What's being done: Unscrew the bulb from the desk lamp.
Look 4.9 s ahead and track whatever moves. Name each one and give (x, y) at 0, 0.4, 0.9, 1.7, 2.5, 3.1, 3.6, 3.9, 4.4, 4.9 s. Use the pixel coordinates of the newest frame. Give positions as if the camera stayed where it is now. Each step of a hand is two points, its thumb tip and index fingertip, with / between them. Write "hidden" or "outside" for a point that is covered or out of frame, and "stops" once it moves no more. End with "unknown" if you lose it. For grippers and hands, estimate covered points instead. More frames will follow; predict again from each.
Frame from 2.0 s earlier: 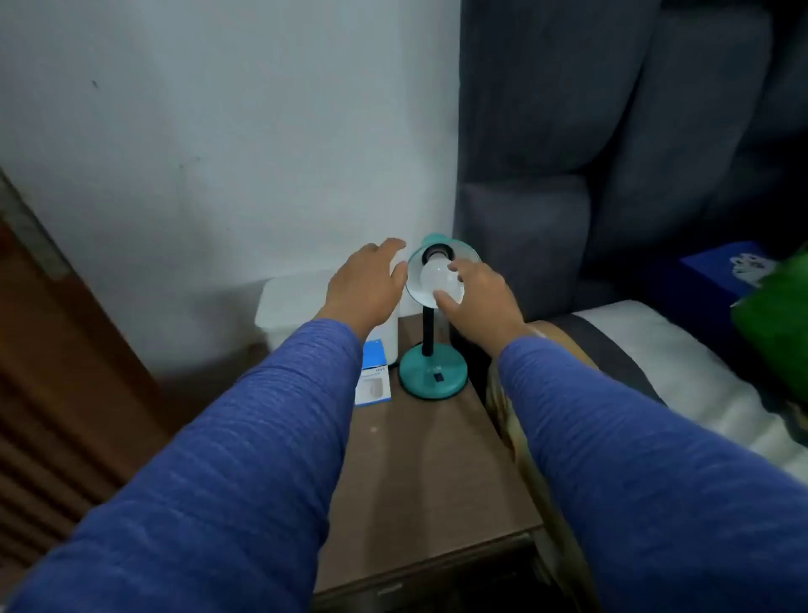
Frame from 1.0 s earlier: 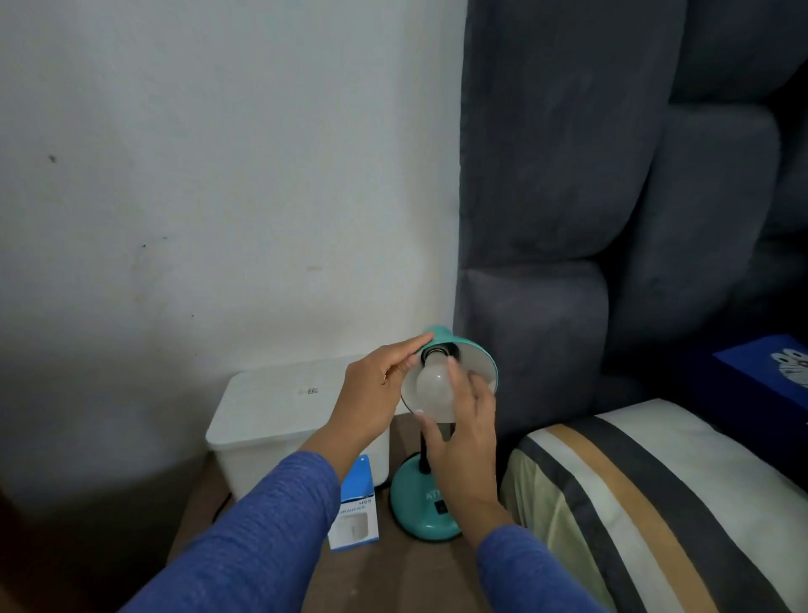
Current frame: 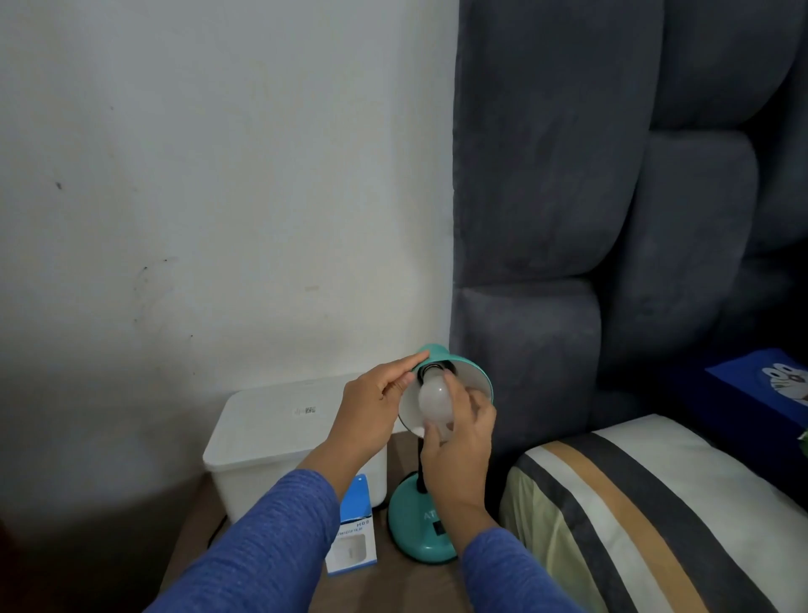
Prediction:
white light bulb: (436, 399) (437, 399) (436, 398) (438, 399) (436, 398) (436, 400) (438, 402) (448, 404) (448, 458) (407, 564)
left hand: (411, 371)/(428, 347) (411, 371)/(426, 349) (412, 372)/(428, 349) (411, 370)/(426, 348) (410, 370)/(426, 348) (410, 370)/(427, 346) (409, 369)/(426, 347) (410, 369)/(423, 346) (364, 439)/(366, 423) (343, 524)/(339, 491)
right hand: (423, 421)/(450, 369) (414, 416)/(460, 376) (418, 418)/(459, 374) (416, 418)/(465, 374) (418, 417)/(452, 371) (423, 418)/(440, 369) (444, 427)/(440, 377) (436, 428)/(458, 379) (443, 462)/(462, 392) (422, 569)/(418, 501)

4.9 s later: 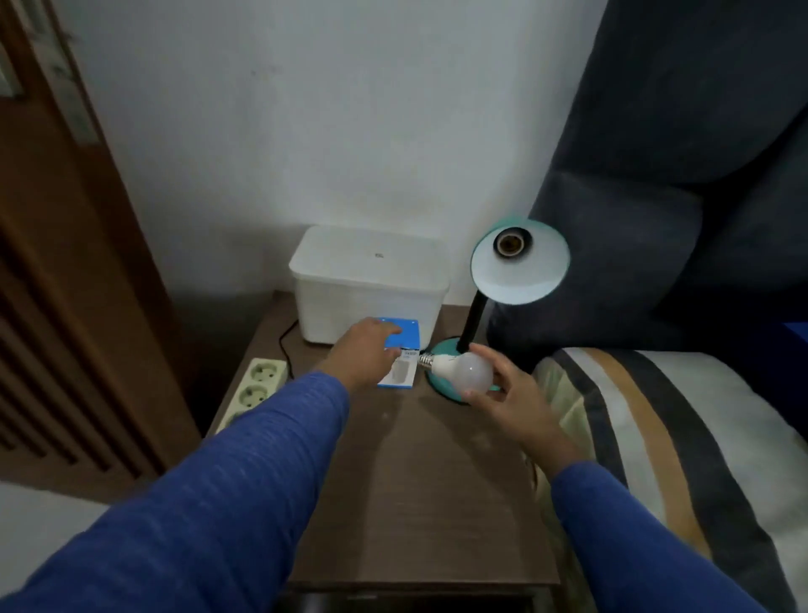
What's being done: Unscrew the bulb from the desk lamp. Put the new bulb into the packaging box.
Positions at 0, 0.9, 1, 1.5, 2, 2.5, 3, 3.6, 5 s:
white light bulb: (462, 370) (422, 399) (421, 397) (420, 408) stops
white light bulb: hidden hidden hidden hidden (394, 339) (394, 339) (394, 340) (402, 330) (440, 327)
left hand: (398, 347)/(397, 325) (382, 345)/(384, 332) (382, 348)/(384, 333) (384, 346)/(381, 321) (385, 345)/(382, 302) (389, 349)/(393, 282) (390, 350)/(394, 282) (390, 349)/(394, 280) (372, 338)/(378, 334)
right hand: (459, 392)/(467, 345) (429, 418)/(425, 373) (427, 414)/(428, 365) (410, 352)/(421, 319) (415, 322)/(415, 314) (402, 333)/(414, 320) (392, 352)/(391, 329) (398, 343)/(399, 306) (430, 317)/(448, 306)

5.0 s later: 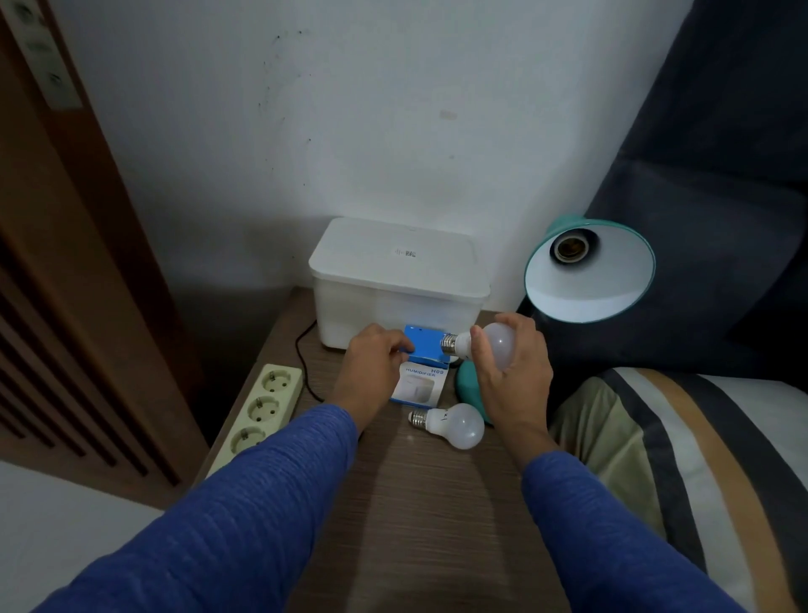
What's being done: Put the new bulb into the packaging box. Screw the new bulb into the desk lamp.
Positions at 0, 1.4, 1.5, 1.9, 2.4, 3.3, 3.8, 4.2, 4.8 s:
white light bulb: (485, 344) (589, 270) (585, 270) (589, 272) (588, 273) (593, 270) (588, 272) (595, 272) (584, 274)
left hand: (401, 348)/(408, 344) (575, 225)/(607, 216) (578, 225)/(607, 215) stops
right hand: (473, 331)/(495, 318) (554, 260)/(609, 253) (547, 266)/(602, 253) (564, 255)/(612, 269) (558, 266)/(619, 257) (566, 261)/(607, 269) (558, 271)/(613, 258) (568, 257)/(625, 251) (550, 268)/(625, 244)

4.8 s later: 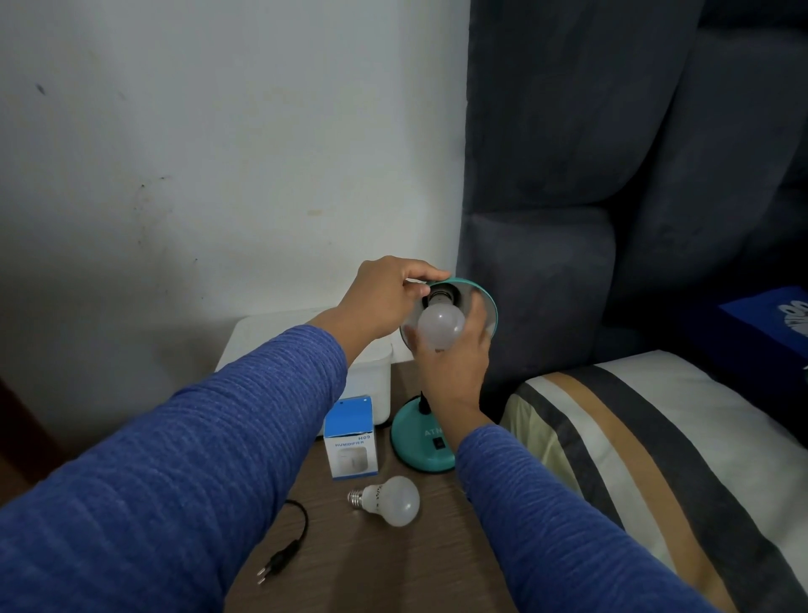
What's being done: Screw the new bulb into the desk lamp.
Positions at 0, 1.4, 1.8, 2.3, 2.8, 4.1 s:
left hand: (425, 285)/(446, 273) (425, 285)/(446, 274) (424, 284)/(448, 272) (424, 285)/(447, 274) (422, 284)/(445, 272) (280, 377)/(261, 372)
right hand: (416, 324)/(467, 289) (415, 317)/(464, 295) (420, 316)/(459, 293) (422, 316)/(464, 285) (426, 314)/(456, 286) (434, 370)/(452, 341)

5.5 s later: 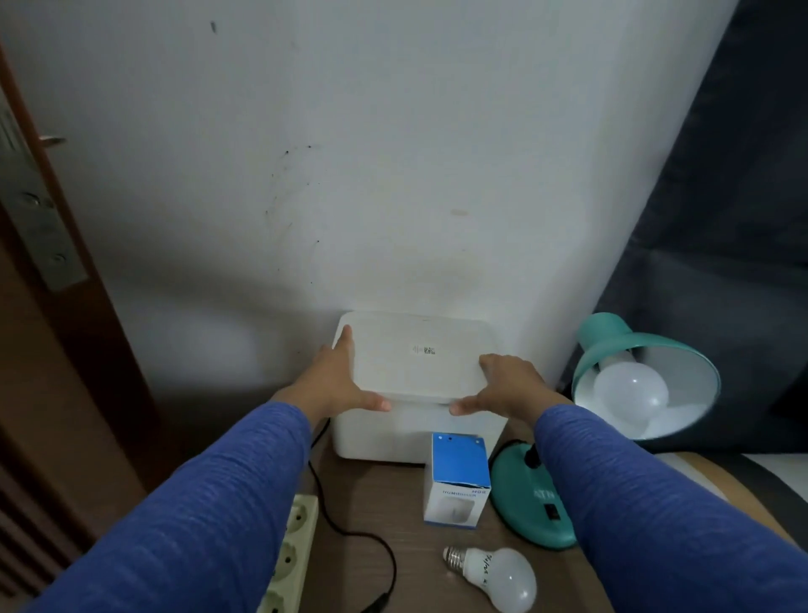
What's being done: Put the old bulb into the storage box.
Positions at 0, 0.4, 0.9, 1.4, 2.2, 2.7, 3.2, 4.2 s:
white light bulb: (497, 574) (497, 574) (497, 574) (497, 574) (497, 574) (497, 574) (494, 573) (465, 326)
white storage box lid: (418, 355) (418, 347) (399, 353) outside outside outside stops
left hand: (392, 405)/(344, 322) (388, 381)/(352, 342) (366, 404)/(309, 328) outside outside outside (347, 595)/(319, 572) (369, 323)/(351, 315)
right hand: (440, 414)/(477, 388) (446, 383)/(487, 354) (435, 409)/(488, 358) outside outside outside outside/(501, 523) (455, 346)/(472, 302)

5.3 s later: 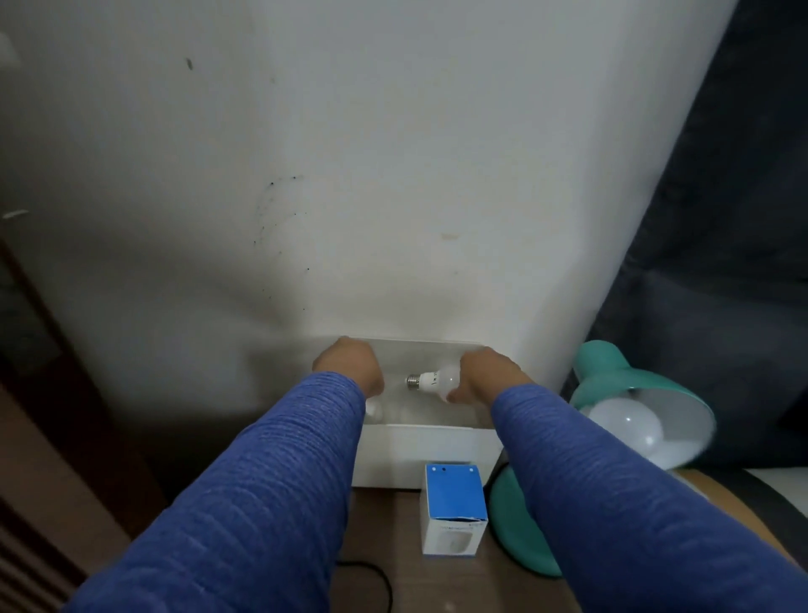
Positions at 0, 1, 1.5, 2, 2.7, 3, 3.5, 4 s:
white light bulb: (439, 382) (450, 414) (450, 414) (450, 414) hidden hidden hidden hidden
white storage box lid: outside outside outside outside (401, 523) (408, 421) (412, 382) (413, 379)
left hand: (367, 379)/(357, 373) outside outside outside (338, 607)/(281, 519) (366, 470)/(324, 437) (372, 396)/(340, 369) (366, 392)/(338, 368)
right hand: (451, 393)/(464, 378) outside/(559, 605) outside outside (463, 571)/(508, 506) (451, 442)/(497, 399) (453, 388)/(488, 372) (459, 387)/(484, 374)

